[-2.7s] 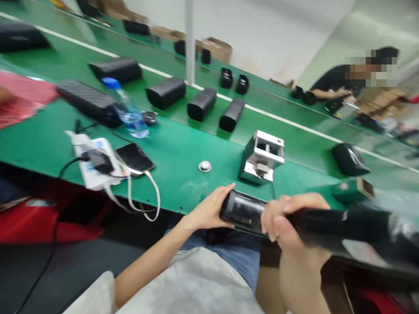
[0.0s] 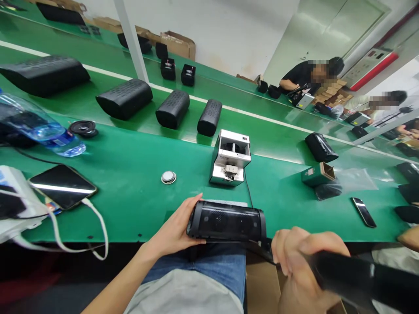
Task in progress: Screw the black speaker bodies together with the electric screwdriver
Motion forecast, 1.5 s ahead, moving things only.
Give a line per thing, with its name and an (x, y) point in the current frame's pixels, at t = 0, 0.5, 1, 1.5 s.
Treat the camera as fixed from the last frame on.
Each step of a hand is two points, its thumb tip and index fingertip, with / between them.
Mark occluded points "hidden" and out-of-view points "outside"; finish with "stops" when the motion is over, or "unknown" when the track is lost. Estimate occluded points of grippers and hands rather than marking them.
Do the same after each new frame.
black electric screwdriver: (340, 272) (339, 156) (295, 139) (290, 126)
right hand: (288, 247)/(301, 253) (291, 142)/(309, 144) (262, 132)/(272, 135) (258, 125)/(269, 128)

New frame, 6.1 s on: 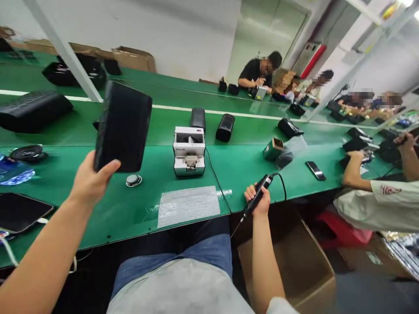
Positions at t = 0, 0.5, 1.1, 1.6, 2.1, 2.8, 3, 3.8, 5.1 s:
black electric screwdriver: (257, 195) (284, 211) (225, 126) (200, 107) (168, 123) (142, 139) (133, 144) (198, 100) (202, 107)
black speaker body: (123, 127) (194, 195) (192, 203) (189, 203) (189, 202) (184, 208) (183, 208) (193, 203) (191, 204)
left hand: (126, 147)/(131, 132) (171, 211)/(176, 188) (174, 227)/(163, 187) (174, 226)/(164, 186) (175, 227)/(162, 185) (176, 234)/(168, 190) (177, 236)/(169, 191) (173, 226)/(166, 189) (174, 226)/(167, 188)
right hand: (262, 181)/(253, 185) (295, 209)/(279, 195) (215, 120)/(226, 122) (181, 108)/(190, 110) (157, 117)/(161, 113) (121, 152)/(130, 150) (114, 156)/(124, 151) (171, 99)/(186, 101) (176, 99)/(191, 103)

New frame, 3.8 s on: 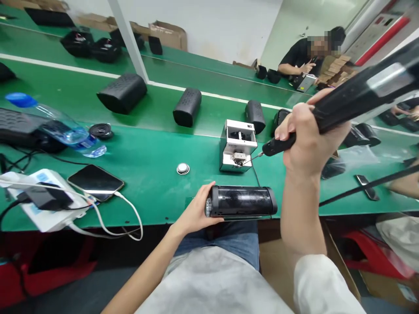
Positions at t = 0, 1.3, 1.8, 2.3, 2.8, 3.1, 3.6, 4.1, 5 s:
black electric screwdriver: (340, 106) (320, 112) (303, 114) (312, 118) (307, 121) (301, 123) (303, 123) (324, 107) (285, 113)
right hand: (291, 99)/(306, 103) (287, 97)/(295, 103) (273, 107)/(280, 112) (279, 112)/(287, 113) (279, 115)/(287, 115) (276, 117)/(284, 117) (275, 118)/(282, 120) (320, 92)/(328, 95) (263, 111)/(272, 115)

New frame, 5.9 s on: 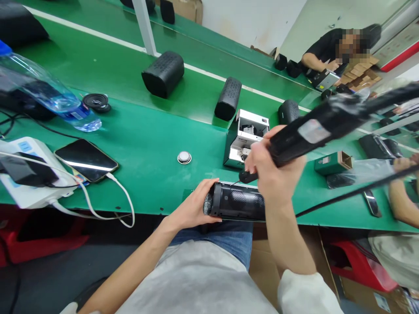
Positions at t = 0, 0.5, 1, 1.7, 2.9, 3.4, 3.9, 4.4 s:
black electric screwdriver: (295, 141) (291, 146) (346, 160) (339, 109) (342, 173) (371, 172) (344, 112) (417, 170)
right hand: (259, 141)/(271, 139) (249, 148)/(258, 154) (294, 148)/(308, 136) (302, 100)/(309, 109) (308, 165)/(325, 166) (322, 160)/(340, 153) (303, 105)/(313, 110) (379, 153)/(404, 144)

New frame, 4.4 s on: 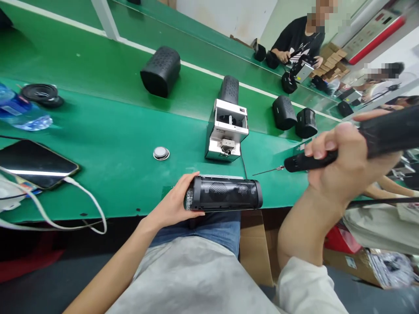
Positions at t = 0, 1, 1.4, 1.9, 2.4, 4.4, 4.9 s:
black electric screwdriver: (363, 143) (365, 158) (318, 97) (298, 87) (368, 150) hidden hidden
black speaker body: (225, 194) (224, 193) (225, 194) (224, 194) (224, 194) (221, 199) (218, 204)
right hand: (335, 130)/(354, 120) (366, 144)/(395, 130) (281, 91)/(291, 95) (265, 87)/(274, 90) (351, 140)/(377, 124) unknown

